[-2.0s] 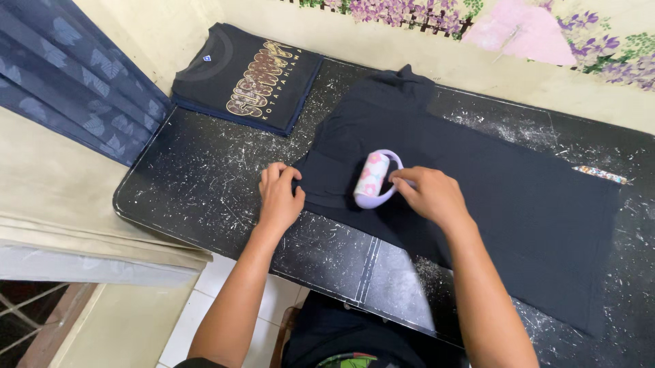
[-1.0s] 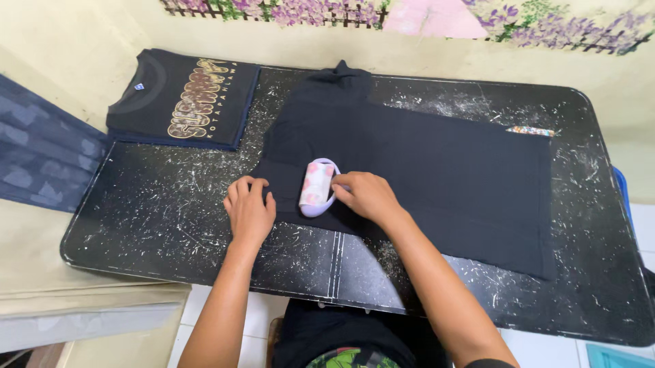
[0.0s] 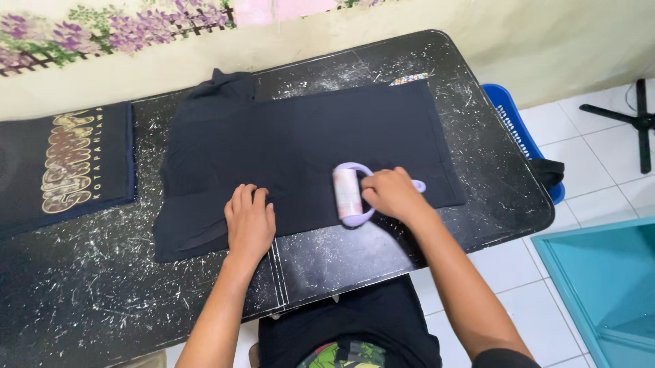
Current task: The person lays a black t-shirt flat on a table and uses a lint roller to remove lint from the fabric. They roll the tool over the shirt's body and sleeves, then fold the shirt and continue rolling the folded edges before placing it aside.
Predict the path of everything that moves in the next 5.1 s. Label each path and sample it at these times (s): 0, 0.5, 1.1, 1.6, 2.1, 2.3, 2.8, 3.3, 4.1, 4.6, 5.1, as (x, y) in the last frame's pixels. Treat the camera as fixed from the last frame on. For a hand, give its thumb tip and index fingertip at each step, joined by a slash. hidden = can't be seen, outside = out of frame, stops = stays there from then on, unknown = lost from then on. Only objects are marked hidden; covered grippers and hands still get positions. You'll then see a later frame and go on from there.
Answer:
purple lint roller: (354, 194) (387, 191) (469, 177) (494, 182) (403, 195) (448, 193) (434, 149) (378, 90) (354, 66) stops
plain black t-shirt: (302, 164) (302, 164) (302, 164) (302, 164) (302, 164) (302, 164) (302, 164) (302, 164) (310, 165) (316, 160) (304, 166)
left hand: (271, 208)/(265, 192) (366, 204)/(358, 178) (426, 221)/(427, 198) (460, 209)/(459, 208) (380, 199)/(378, 181) (384, 201)/(382, 181) (375, 187)/(373, 166) (329, 141)/(325, 123) (238, 76)/(240, 58) (229, 72)/(221, 64) (219, 89)/(203, 86)
right hand: (367, 192)/(365, 191) (405, 183)/(409, 190) (489, 180)/(486, 178) (520, 159)/(515, 163) (417, 163)/(423, 169) (459, 167)/(461, 167) (453, 130)/(451, 127) (393, 67)/(392, 64) (366, 37)/(365, 31) (338, 98)/(330, 82) (368, 111)/(365, 98)

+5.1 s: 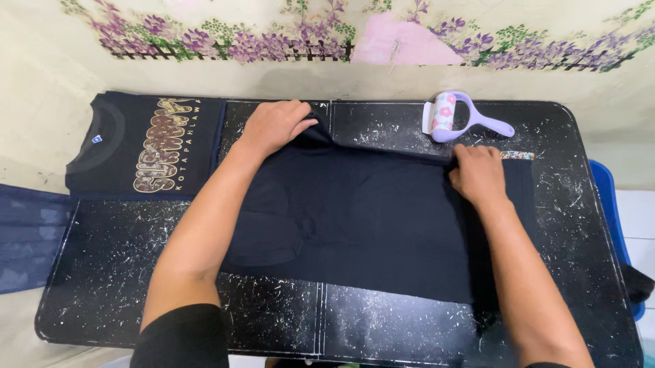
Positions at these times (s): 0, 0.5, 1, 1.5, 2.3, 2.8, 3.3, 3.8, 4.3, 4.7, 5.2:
purple lint roller: (453, 116) (453, 116) (453, 116) (453, 116) (453, 116) (453, 116) (453, 116) (453, 116) (453, 117) (423, 126) (293, 188)
plain black t-shirt: (374, 215) (376, 236) (383, 249) (383, 244) (383, 241) (384, 243) (385, 245) (375, 242) (382, 240) stops
left hand: (315, 123)/(301, 116) (296, 178)/(272, 175) (288, 245)/(269, 245) (255, 176)/(244, 182) (263, 165)/(256, 167) (253, 166)/(246, 168) (254, 169)/(243, 174) (284, 184)/(270, 165) (299, 198)/(274, 173) (293, 198)/(260, 175) (278, 216)/(238, 186)
right hand: (457, 172)/(458, 158) (501, 213)/(503, 197) (518, 252)/(510, 232) (523, 254)/(512, 240) (517, 268)/(516, 245) (317, 188)/(322, 180) (304, 181)/(312, 178) (325, 174)/(324, 167) (475, 144)/(489, 110) (437, 145)/(447, 140) (312, 196)/(302, 184)

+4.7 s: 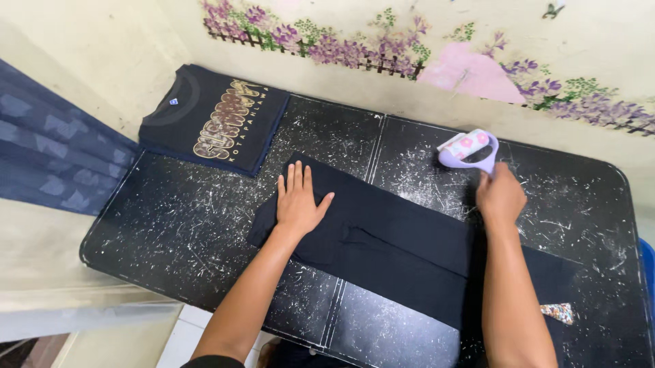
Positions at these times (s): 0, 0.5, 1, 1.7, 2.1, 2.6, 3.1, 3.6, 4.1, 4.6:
purple lint roller: (471, 151) (333, 184) (302, 159) (324, 165) (341, 178) (421, 205) (419, 207) (416, 211) (450, 218) (553, 261)
left hand: (331, 193)/(304, 165) (313, 207)/(282, 170) (310, 207)/(272, 174) (313, 209)/(275, 176) (320, 210)/(290, 171) (334, 202)/(313, 172) (350, 202)/(347, 174) (386, 210)/(381, 182) (414, 223)/(413, 195) (424, 230)/(422, 200)
right hand: (483, 172)/(494, 170) (353, 194)/(346, 182) (320, 167)/(314, 155) (344, 175)/(338, 163) (357, 185)/(355, 175) (440, 210)/(439, 201) (445, 204)/(447, 204) (438, 206)/(445, 210) (471, 207)/(480, 216) (577, 253)/(588, 265)

